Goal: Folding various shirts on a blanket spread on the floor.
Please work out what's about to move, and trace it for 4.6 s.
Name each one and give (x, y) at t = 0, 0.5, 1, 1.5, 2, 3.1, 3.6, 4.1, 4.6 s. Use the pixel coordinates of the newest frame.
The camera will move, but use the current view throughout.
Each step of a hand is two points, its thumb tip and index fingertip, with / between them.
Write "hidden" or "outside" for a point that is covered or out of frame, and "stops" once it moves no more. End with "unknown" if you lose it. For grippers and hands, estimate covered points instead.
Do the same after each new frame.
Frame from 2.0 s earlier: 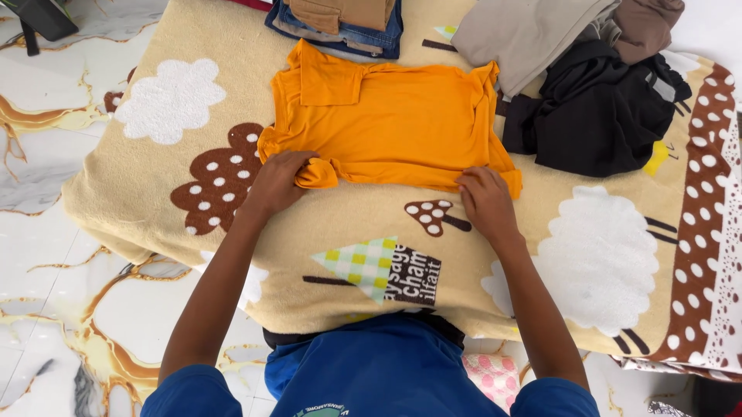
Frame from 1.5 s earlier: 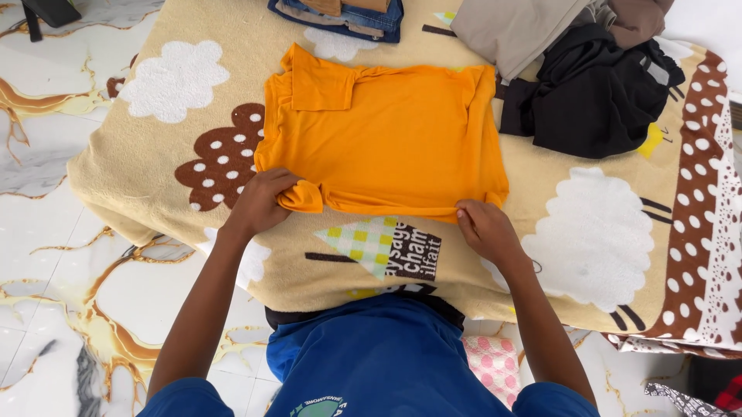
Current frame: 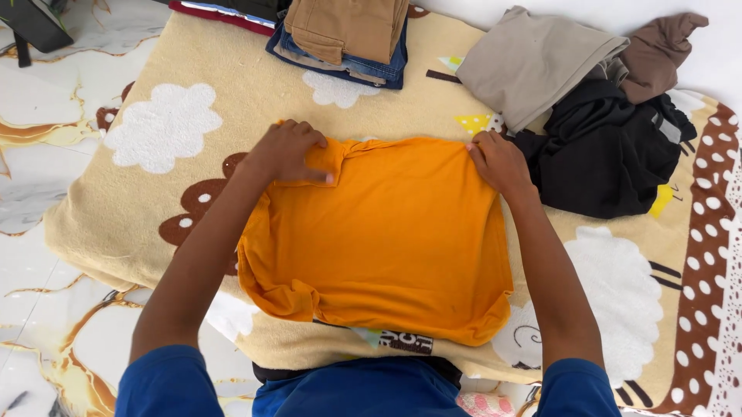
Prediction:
left hand: (331, 171)/(318, 150) (298, 100)/(300, 97) (297, 86)/(273, 87) (270, 113)/(265, 106) (278, 141)/(259, 132) (315, 123)/(319, 112) (302, 88)/(293, 78) (300, 80)/(306, 73) (320, 97)/(309, 59)
right hand: (469, 146)/(477, 146) (491, 143)/(495, 144) (493, 147)/(499, 143) (505, 146)/(515, 133) (505, 150)/(516, 141) (418, 141)/(417, 133) (355, 126)/(363, 125) (351, 121)/(339, 118) (351, 126)/(351, 112)

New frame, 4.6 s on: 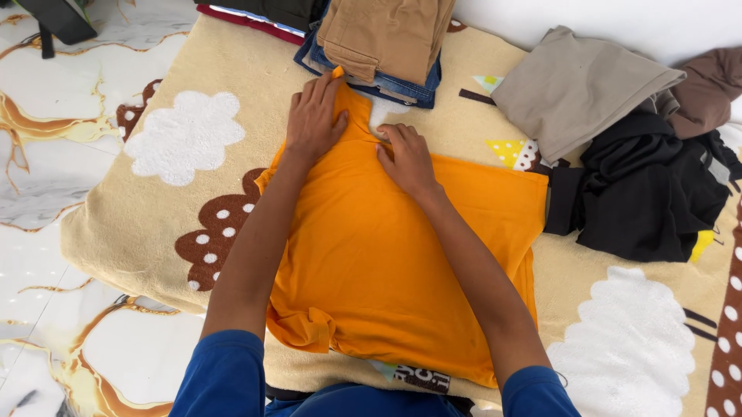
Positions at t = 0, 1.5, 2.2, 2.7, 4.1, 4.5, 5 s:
orange t-shirt: (398, 257) (406, 252) (405, 251) (409, 253) (412, 254) (403, 250) (418, 265)
left hand: (346, 114)/(338, 74) (528, 174)/(521, 172) (534, 168)/(520, 168) (529, 167)/(517, 167) (554, 172)/(545, 172) (550, 181)/(542, 170) (443, 200)/(450, 185)
right hand: (378, 148)/(379, 133) (553, 180)/(556, 176) (560, 169)/(557, 179) (559, 206)/(578, 183) (547, 393)/(551, 409) (539, 387)/(557, 413) (496, 274)/(507, 256)

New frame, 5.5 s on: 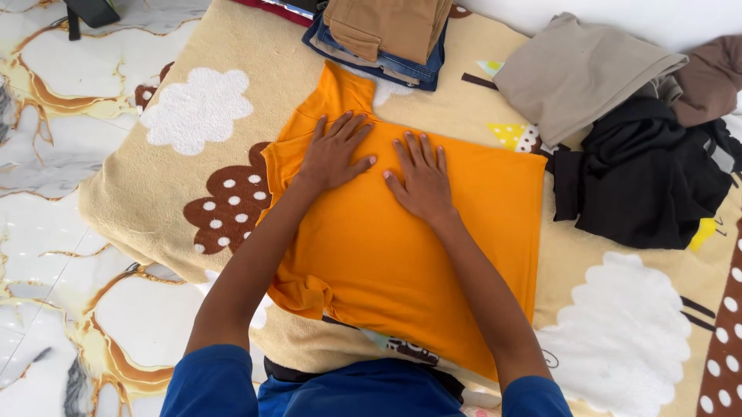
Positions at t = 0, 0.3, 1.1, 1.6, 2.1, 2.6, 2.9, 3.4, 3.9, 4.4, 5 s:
orange t-shirt: (397, 235) (397, 232) (395, 230) (396, 233) (394, 232) (398, 229) (398, 229) (396, 236) (396, 229) stops
left hand: (373, 158)/(369, 125) (367, 153)/(354, 112) (366, 153)/(352, 112) (359, 151)/(355, 128) (366, 173)/(355, 126) (357, 165)/(346, 123) (338, 146)/(326, 115) (294, 126)/(280, 113) (289, 127)/(277, 124) (278, 137)/(276, 130) (279, 131)/(289, 118)
right hand: (387, 174)/(398, 141) (387, 174)/(398, 141) (385, 172)/(396, 140) (387, 172)/(398, 141) (394, 175)/(412, 140) (493, 184)/(518, 157) (511, 187)/(537, 162) (443, 182)/(455, 153) (310, 185)/(304, 149) (298, 160)/(297, 124) (301, 163)/(294, 135)

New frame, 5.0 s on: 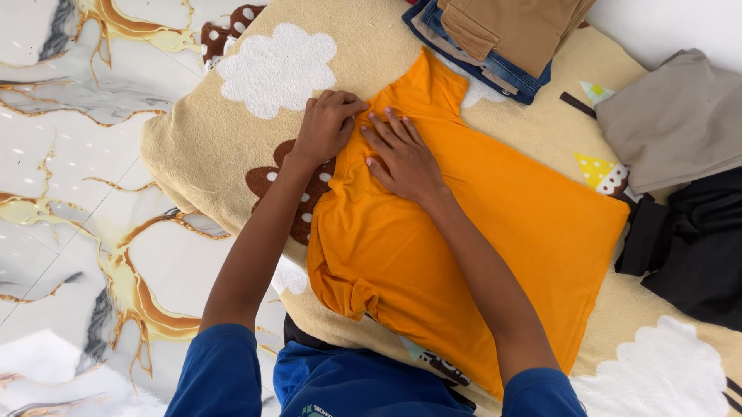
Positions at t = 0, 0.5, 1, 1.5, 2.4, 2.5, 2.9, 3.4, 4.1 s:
left hand: (350, 119)/(363, 107) (353, 132)/(366, 107) (391, 80)/(384, 75) (423, 64)/(435, 49) (424, 61)/(440, 32) (427, 62)/(439, 34) (401, 58)/(408, 42) (387, 85)/(378, 86) (384, 88)/(377, 89)
right hand: (368, 159)/(366, 127) (376, 156)/(389, 112) (453, 92)/(466, 72) (466, 78)/(473, 80) (471, 79)/(477, 81) (471, 79)/(479, 80) (469, 83)/(474, 88) (398, 116)/(402, 86) (422, 92)/(427, 59)

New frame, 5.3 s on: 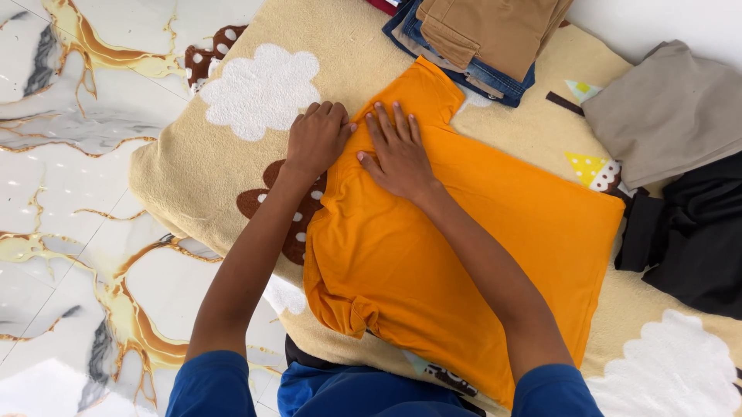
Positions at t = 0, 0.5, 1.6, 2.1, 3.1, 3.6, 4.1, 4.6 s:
left hand: (354, 127)/(339, 124) (351, 116)/(337, 120) (371, 169)/(360, 119) (392, 183)/(365, 118) (363, 171)/(350, 122) (349, 184)/(348, 130) (347, 192)/(342, 124) (393, 156)/(387, 115)
right hand: (361, 156)/(371, 116) (362, 160)/(361, 123) (394, 171)/(423, 128) (451, 194)/(479, 157) (568, 215)/(604, 191) (478, 191)/(498, 156) (358, 174)/(368, 130) (391, 132)/(392, 103)

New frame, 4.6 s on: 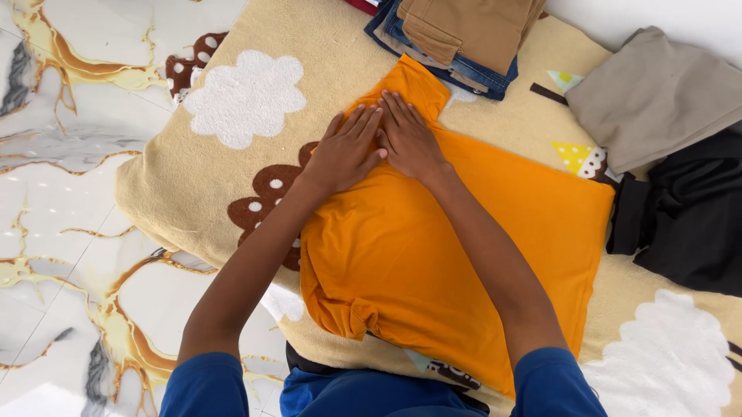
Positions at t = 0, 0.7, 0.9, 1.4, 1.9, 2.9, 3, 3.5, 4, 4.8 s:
orange t-shirt: (443, 248) (446, 242) (443, 250) (438, 253) (444, 269) (441, 275) (441, 276) (443, 280) stops
left hand: (383, 154)/(376, 113) (391, 139)/(376, 112) (400, 116)/(397, 103) (417, 140)/(415, 123) (398, 177)/(397, 159) (377, 238)/(367, 211) (378, 243)/(368, 213) (343, 175)/(340, 166) (335, 150)/(322, 146) (329, 137)/(320, 131)
right hand: (380, 131)/(380, 101) (462, 126)/(468, 94) (521, 162)/(523, 145) (584, 203)/(585, 190) (601, 233)/(602, 228) (567, 286)/(570, 277) (566, 287)/(570, 278) (473, 251)/(474, 243) (363, 235)/(371, 185) (361, 269)/(363, 205)

